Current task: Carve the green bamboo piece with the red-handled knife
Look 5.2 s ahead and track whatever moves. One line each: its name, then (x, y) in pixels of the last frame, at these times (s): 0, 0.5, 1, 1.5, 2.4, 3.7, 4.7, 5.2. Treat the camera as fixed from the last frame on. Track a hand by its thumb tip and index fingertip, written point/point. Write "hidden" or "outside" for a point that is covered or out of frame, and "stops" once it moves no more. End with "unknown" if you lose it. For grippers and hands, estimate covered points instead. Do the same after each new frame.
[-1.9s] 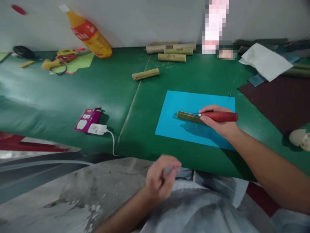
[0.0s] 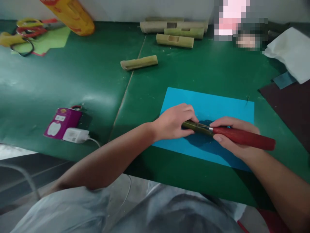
red-handled carving knife: (238, 137) (238, 139) (242, 140) stops

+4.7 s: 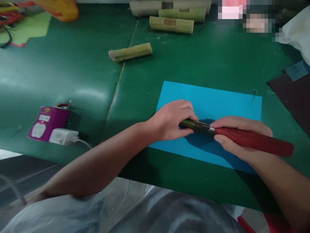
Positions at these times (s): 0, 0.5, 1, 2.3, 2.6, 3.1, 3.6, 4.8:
red-handled carving knife: (248, 139) (250, 141) (248, 140) (245, 138) (244, 144) (257, 147) (245, 141) (250, 137)
right hand: (212, 132)/(208, 128) (213, 132)/(210, 128) (211, 133)/(208, 129) (209, 133)/(206, 127) (208, 134)/(203, 132) (215, 133)/(214, 133) (209, 134)/(206, 127) (212, 130)/(210, 125)

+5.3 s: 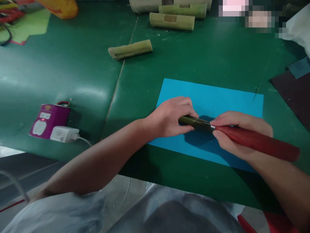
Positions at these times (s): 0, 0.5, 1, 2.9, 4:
red-handled carving knife: (251, 140) (265, 141) (252, 135) (268, 139) (266, 139)
right hand: (211, 129)/(210, 127) (221, 128)/(223, 131) (212, 129)/(211, 125) (225, 127)/(225, 131) (222, 127)/(223, 130)

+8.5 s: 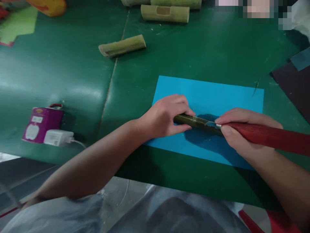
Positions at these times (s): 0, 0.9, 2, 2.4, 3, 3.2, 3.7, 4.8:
red-handled carving knife: (262, 135) (245, 135) (248, 134) (246, 133) (248, 138) (249, 136) (244, 134) (267, 142)
right hand: (217, 124)/(216, 126) (204, 132)/(203, 123) (206, 129)/(204, 122) (206, 128)/(203, 122) (207, 127)/(205, 129) (209, 126)/(208, 124) (205, 128)/(204, 123) (219, 127)/(220, 131)

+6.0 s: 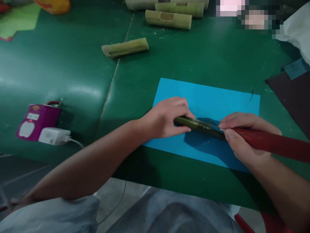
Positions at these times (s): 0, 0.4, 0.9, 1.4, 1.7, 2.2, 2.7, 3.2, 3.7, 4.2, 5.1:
red-handled carving knife: (265, 141) (263, 141) (263, 143) (264, 143) (259, 147) (264, 144) (263, 144) (265, 142) (256, 144) (260, 143) (261, 139)
right hand: (220, 128)/(221, 132) (219, 127)/(221, 132) (220, 128)/(219, 134) (219, 129)/(219, 134) (215, 129)/(214, 134) (219, 130)/(218, 134) (218, 130)/(217, 134) (219, 129)/(218, 134) (213, 131)/(213, 135) (216, 129)/(215, 135) (219, 133)/(215, 127)

